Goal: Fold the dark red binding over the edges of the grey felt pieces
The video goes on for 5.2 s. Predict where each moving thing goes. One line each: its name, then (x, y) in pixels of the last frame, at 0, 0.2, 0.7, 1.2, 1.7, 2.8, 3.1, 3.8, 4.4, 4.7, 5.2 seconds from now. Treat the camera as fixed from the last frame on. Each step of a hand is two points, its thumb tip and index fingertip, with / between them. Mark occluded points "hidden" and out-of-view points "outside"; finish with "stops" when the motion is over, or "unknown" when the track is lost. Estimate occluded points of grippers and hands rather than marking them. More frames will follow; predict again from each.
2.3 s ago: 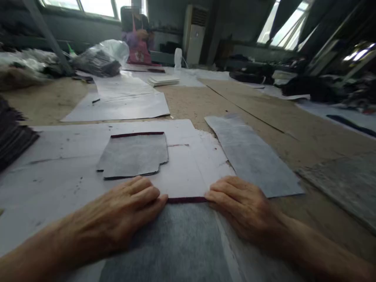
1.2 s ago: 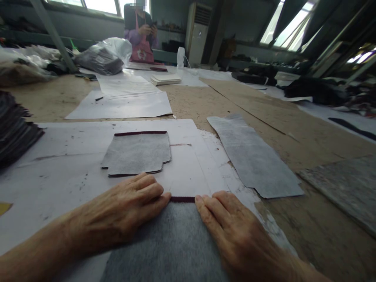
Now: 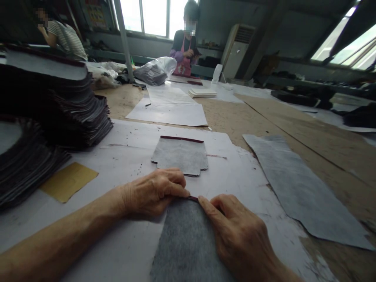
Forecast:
grey felt piece with dark red edge: (194, 244) (194, 241) (199, 233) (199, 235) (203, 242) (201, 228) (193, 214) (195, 217) (184, 158) (182, 157) (175, 158)
left hand: (175, 194)/(189, 202) (175, 202)/(187, 205) (168, 191)/(178, 200) (169, 196)/(176, 202) (159, 205)/(174, 204) (183, 206)/(188, 209) (178, 199)/(178, 203) (168, 183)/(163, 194) (171, 131)/(166, 136) (168, 133)/(165, 136) (166, 136)/(165, 138)
right hand: (216, 210)/(200, 198) (210, 211)/(198, 203) (204, 206)/(192, 202) (204, 203)/(185, 194) (205, 208)/(181, 194) (199, 205)/(198, 216) (201, 200)/(203, 208) (224, 187)/(226, 195) (200, 135)/(202, 138) (198, 138)/(201, 138) (196, 140)/(198, 138)

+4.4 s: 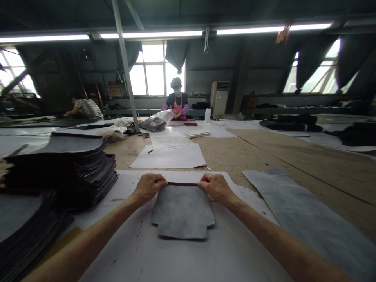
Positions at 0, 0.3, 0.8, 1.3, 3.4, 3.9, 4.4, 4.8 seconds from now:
grey felt piece with dark red edge: (183, 210) (182, 207) (176, 209) (181, 206) stops
grey felt piece with dark red edge: (317, 239) (317, 239) (317, 239) (317, 239) hidden hidden outside outside
left hand: (169, 180)/(165, 185) (168, 181)/(165, 184) (166, 184)/(165, 185) (164, 181)/(165, 173) outside/(360, 266) outside (225, 227)/(217, 256) outside/(202, 276)
right hand: (197, 180)/(200, 182) (197, 182)/(200, 182) (196, 184)/(198, 181) (250, 209)/(251, 207) unknown

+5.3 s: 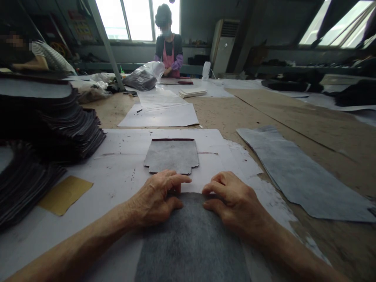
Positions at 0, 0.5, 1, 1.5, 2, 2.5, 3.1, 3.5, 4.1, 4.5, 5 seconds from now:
grey felt piece with dark red edge: (191, 239) (191, 236) (191, 237) (189, 237) (195, 237) (197, 234) (196, 234) (197, 235) (190, 234) (187, 234) (183, 233)
left hand: (177, 199)/(191, 185) (178, 196)/(192, 202) (176, 197)/(193, 203) (181, 197)/(198, 194) (195, 202)/(209, 201) (193, 213)/(223, 200) (192, 215)/(224, 203) (194, 215)/(225, 203) (171, 190)/(188, 194) (173, 196)/(188, 196) (160, 193)/(178, 195)
right hand: (209, 200)/(205, 195) (215, 198)/(205, 203) (216, 202)/(204, 199) (215, 207)/(202, 200) (224, 200)/(215, 193) (249, 216)/(231, 207) (246, 208)/(236, 204) (248, 214)/(226, 202) (246, 211)/(225, 202) (241, 189)/(229, 187) (200, 203)/(188, 200)

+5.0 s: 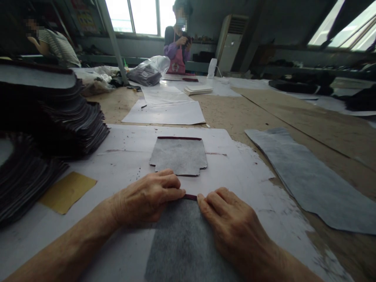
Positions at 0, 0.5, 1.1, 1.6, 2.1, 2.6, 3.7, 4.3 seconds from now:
grey felt piece with dark red edge: (197, 243) (195, 240) (195, 233) (199, 239) (197, 235) (200, 242) (201, 244) (202, 249)
left hand: (168, 195)/(187, 199) (170, 202)/(183, 203) (163, 197)/(176, 201) (167, 234)/(174, 225) (166, 233)/(165, 237) (167, 236)/(172, 225) (167, 235)/(171, 224) (165, 233)/(176, 219)
right hand: (212, 209)/(198, 204) (202, 206)/(193, 209) (198, 204)/(181, 195) (197, 202)/(177, 190) (194, 203)/(170, 190) (202, 196)/(181, 184) (190, 202)/(165, 194) (197, 201)/(181, 196)

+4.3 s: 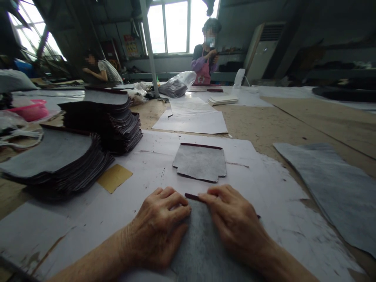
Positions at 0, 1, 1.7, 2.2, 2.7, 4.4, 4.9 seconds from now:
grey felt piece with dark red edge: (216, 247) (211, 220) (200, 163) (196, 164) (194, 162) (202, 161) (202, 161)
left hand: (183, 224)/(193, 215) (180, 201)/(183, 203) (191, 138)/(188, 139) (190, 144)/(189, 147) (184, 142)/(188, 143) (348, 228)/(330, 211) (325, 184)/(323, 217)
right hand: (214, 203)/(199, 196) (237, 201)/(236, 208) (218, 143)/(221, 144) (223, 145)/(226, 142) (259, 153)/(261, 151) unknown

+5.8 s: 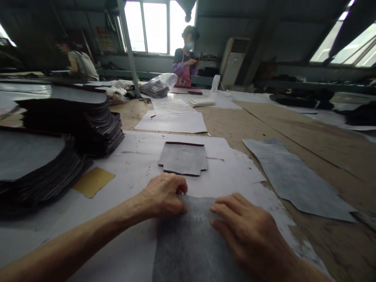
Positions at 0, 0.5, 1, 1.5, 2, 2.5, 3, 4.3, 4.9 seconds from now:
grey felt piece with dark red edge: (197, 243) (201, 235) (201, 235) (201, 233) (201, 231) (201, 228) (202, 229) (216, 232) (211, 231)
left hand: (182, 206)/(186, 196) (191, 196)/(201, 203) (189, 203)/(201, 206) (190, 203)/(200, 207) (191, 203)/(199, 209) (190, 201)/(203, 207) (184, 197)/(203, 202) (223, 209)/(238, 211) (217, 218)/(240, 212)
right hand: (218, 218)/(211, 219) (218, 201)/(212, 201) (222, 208)/(210, 207) (225, 207)/(214, 207) (232, 209)/(223, 208) (237, 210)/(227, 210) (239, 212)/(229, 213) (261, 208)/(248, 208) (260, 227)/(242, 222)

